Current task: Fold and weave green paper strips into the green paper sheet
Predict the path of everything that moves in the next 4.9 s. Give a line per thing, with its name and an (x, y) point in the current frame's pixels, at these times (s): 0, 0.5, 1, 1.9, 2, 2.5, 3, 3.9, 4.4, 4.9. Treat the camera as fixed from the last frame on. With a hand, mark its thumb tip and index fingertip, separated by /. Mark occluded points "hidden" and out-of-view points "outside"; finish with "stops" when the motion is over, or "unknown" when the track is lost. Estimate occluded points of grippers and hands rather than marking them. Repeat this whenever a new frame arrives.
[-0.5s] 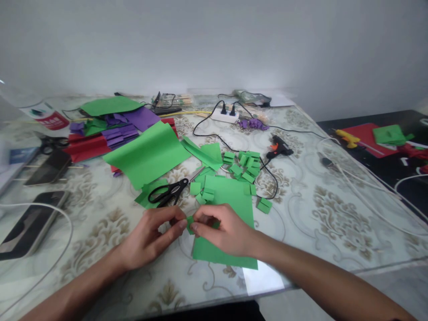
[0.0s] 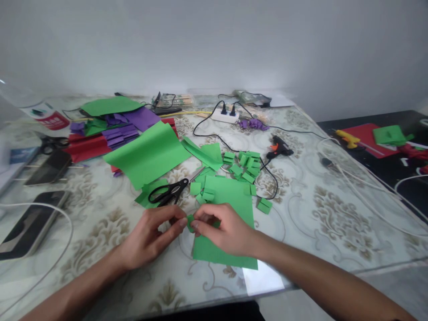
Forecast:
small folded green paper strip: (190, 222) (192, 221) (193, 216) (189, 215) (188, 214) (189, 214) (191, 215) (190, 218) (191, 216) (192, 211)
left hand: (184, 220)/(183, 230) (187, 218)/(190, 229) (186, 216)/(187, 225) (183, 219)/(179, 228) (183, 220)/(179, 229) (187, 219)/(179, 228) (188, 218)/(187, 228) (193, 219)/(193, 220) (193, 218)/(190, 219) (190, 216)/(190, 214)
right hand: (189, 226)/(194, 232) (189, 223)/(196, 223) (187, 227)/(195, 227) (187, 223)/(197, 224) (188, 220)/(196, 220) (188, 221)/(198, 223) (192, 215)/(194, 217) (186, 238)/(187, 212) (188, 232)/(188, 209) (194, 219)/(190, 207)

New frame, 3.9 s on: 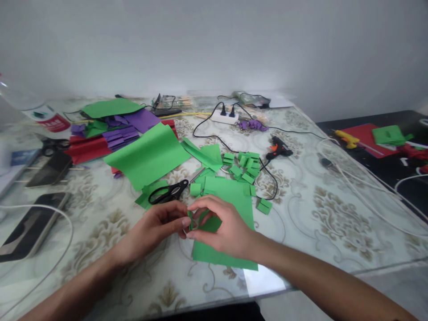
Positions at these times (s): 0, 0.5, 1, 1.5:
small folded green paper strip: (190, 219) (191, 217) (192, 212) (192, 211)
left hand: (193, 220)/(193, 221) (193, 219)/(190, 220) (190, 217)/(190, 215) (190, 216)/(190, 211)
right hand: (186, 239)/(187, 213) (188, 233)/(188, 210) (194, 220)/(190, 208) (193, 219)/(195, 205)

